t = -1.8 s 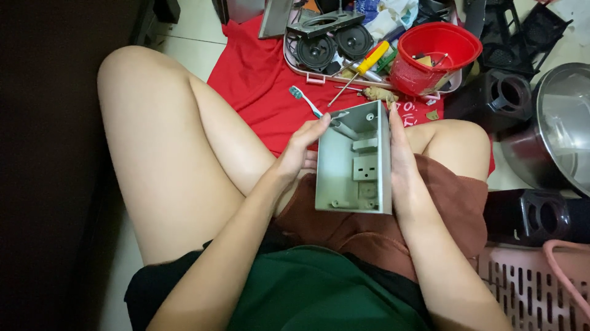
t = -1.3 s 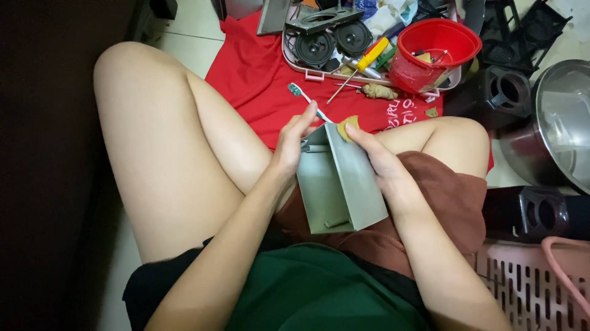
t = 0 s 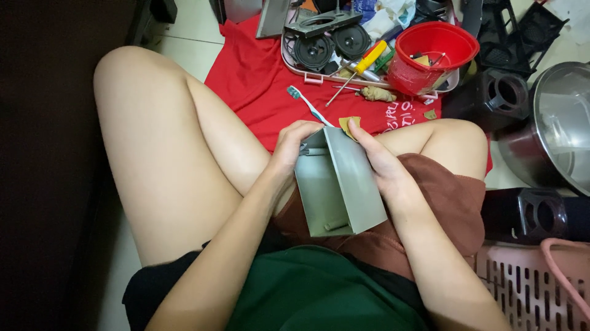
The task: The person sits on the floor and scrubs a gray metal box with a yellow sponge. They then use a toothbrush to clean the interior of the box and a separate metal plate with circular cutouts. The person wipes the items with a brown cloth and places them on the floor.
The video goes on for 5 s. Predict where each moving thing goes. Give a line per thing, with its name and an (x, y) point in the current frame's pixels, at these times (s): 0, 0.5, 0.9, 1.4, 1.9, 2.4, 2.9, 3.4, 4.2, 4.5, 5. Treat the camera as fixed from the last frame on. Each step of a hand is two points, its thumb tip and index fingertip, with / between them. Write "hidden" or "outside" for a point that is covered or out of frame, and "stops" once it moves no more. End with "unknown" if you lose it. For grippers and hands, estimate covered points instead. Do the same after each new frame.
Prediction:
gray open box casing: (339, 182) (340, 183) (338, 185) (336, 189) (329, 211) (329, 209) (328, 205) stops
yellow and dark gray scouring piece: (348, 125) (352, 121) (357, 129) (360, 132) (348, 144) (344, 142) (351, 132) (341, 141) (349, 123) (363, 147) (351, 145)
left hand: (322, 132)/(326, 129) (323, 132)/(326, 130) (324, 133)/(328, 129) (324, 127)/(327, 133) (335, 143)/(339, 141) (325, 146)/(333, 144) (335, 167)/(325, 113) (345, 167)/(343, 138) (335, 166)/(336, 118) (335, 168)/(336, 144) (336, 168)/(339, 149)
right hand: (353, 123)/(336, 135) (355, 120)/(338, 133) (360, 126)/(337, 136) (366, 129)/(341, 138) (353, 144)/(343, 144) (353, 131)/(339, 145) (354, 132)/(349, 150) (344, 123)/(347, 135) (352, 134)/(355, 118) (357, 148)/(352, 157) (359, 135)/(365, 174)

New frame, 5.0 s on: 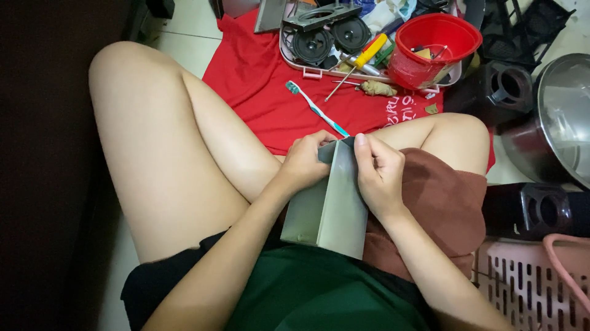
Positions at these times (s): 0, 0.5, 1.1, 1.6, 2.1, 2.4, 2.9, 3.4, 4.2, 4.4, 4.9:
yellow and dark gray scouring piece: (349, 141) (344, 137) (351, 142) (356, 145) (359, 146) (360, 147) (362, 148) (362, 149) (363, 151) (367, 153) (355, 143)
right hand: (357, 131)/(364, 170) (349, 132)/(336, 147) (350, 140)/(346, 168) (364, 128)/(343, 140) (349, 142)/(342, 164) (356, 137)/(346, 170) (386, 126)/(359, 143) (360, 138)/(363, 174) (373, 139)/(379, 181) (383, 130)/(384, 179) (359, 131)/(360, 176)

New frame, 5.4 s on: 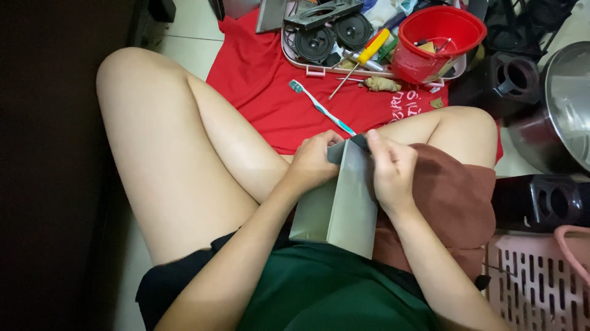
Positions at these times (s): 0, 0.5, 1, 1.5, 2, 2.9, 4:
left hand: (346, 167)/(344, 148) (343, 168)/(341, 147) (342, 167)/(340, 136) (349, 173)/(344, 149) (345, 172)/(344, 153) (344, 170)/(345, 154) (346, 164)/(348, 158)
right hand: (369, 129)/(374, 168) (349, 132)/(360, 168) (325, 140)/(341, 165) (363, 137)/(359, 147) (358, 135)/(363, 178) (372, 127)/(377, 171) (367, 135)/(391, 177)

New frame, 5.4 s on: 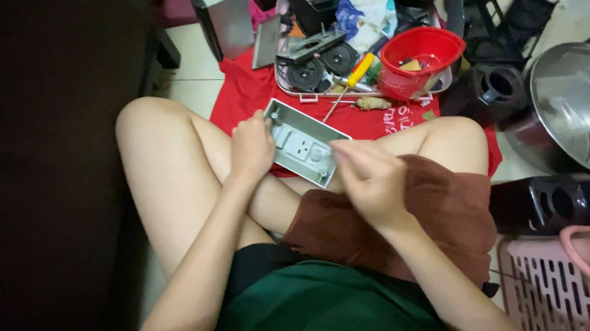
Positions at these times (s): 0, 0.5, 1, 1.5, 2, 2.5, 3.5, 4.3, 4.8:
gray open box casing: (304, 144) (303, 143) (312, 141) (314, 147) (320, 167) stops
yellow and dark gray scouring piece: hidden hidden hidden (295, 166) hidden hidden hidden (293, 178) (293, 182)
left hand: (268, 124)/(265, 127) (268, 120)/(265, 116) (277, 130)/(273, 120) (295, 112)/(289, 105) (312, 153)/(296, 134) (303, 143)/(294, 135) (304, 145)/(296, 135) stops
right hand: (339, 152)/(329, 144) (266, 203)/(283, 165) (269, 182)/(282, 178) (308, 185)/(295, 169) (301, 212)/(291, 181) (286, 213)/(283, 184) (288, 211)/(286, 179) (289, 204)/(290, 180) (292, 203)/(290, 182)

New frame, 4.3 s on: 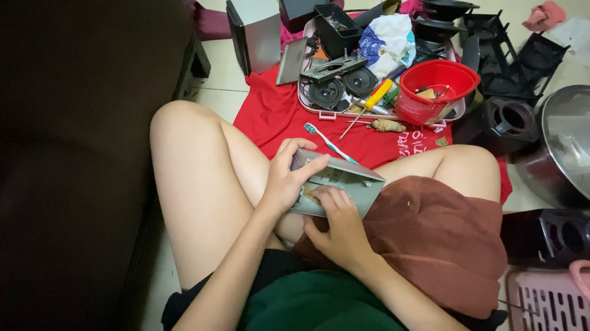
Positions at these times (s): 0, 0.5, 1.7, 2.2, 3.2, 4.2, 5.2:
gray open box casing: (336, 183) (336, 183) (336, 182) (336, 182) (281, 103) (359, 156) (405, 172)
yellow and dark gray scouring piece: (311, 193) (311, 197) (312, 192) (310, 193) (393, 144) hidden (370, 141)
brown cloth: (415, 236) (415, 236) (415, 236) (415, 236) (415, 236) (415, 230) (444, 222)
left hand: (330, 160)/(316, 150) (330, 161)/(316, 152) (330, 160)/(316, 151) (330, 158)/(316, 149) (251, 82)/(260, 99) (338, 132)/(329, 138) (406, 180)/(380, 165)
right hand: (305, 218)/(308, 194) (308, 217)/(308, 196) (315, 214)/(314, 193) (317, 209)/(310, 194) (382, 149)/(391, 138) (445, 191)/(445, 191) (402, 213)/(384, 189)

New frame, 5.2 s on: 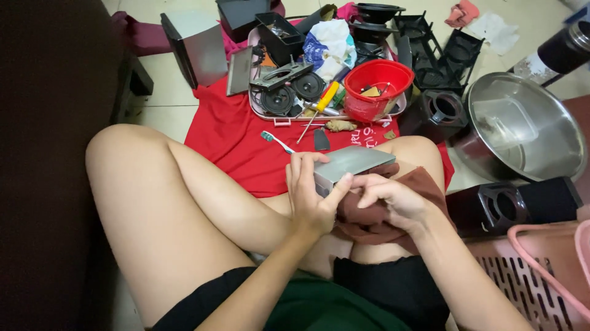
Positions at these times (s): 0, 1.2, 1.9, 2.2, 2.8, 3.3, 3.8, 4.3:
gray open box casing: (350, 167) (224, 108) (205, 118) stops
brown cloth: (387, 210) (387, 191) (413, 210) (426, 186) (394, 206) (361, 201) (354, 209) (353, 209)
left hand: (354, 175)/(329, 164) (179, 118)/(201, 123) (413, 179)/(399, 165) (410, 154)/(399, 148) (363, 162)/(355, 141) (373, 266)/(363, 255) (272, 205)/(261, 196) (274, 204)/(265, 201)
right hand: (357, 205)/(339, 184) (414, 171)/(409, 156) (412, 182)/(396, 149) (448, 209)/(476, 208) (465, 185)/(472, 167) (373, 207)/(381, 183) (369, 211)/(375, 185) (369, 211)/(374, 186)

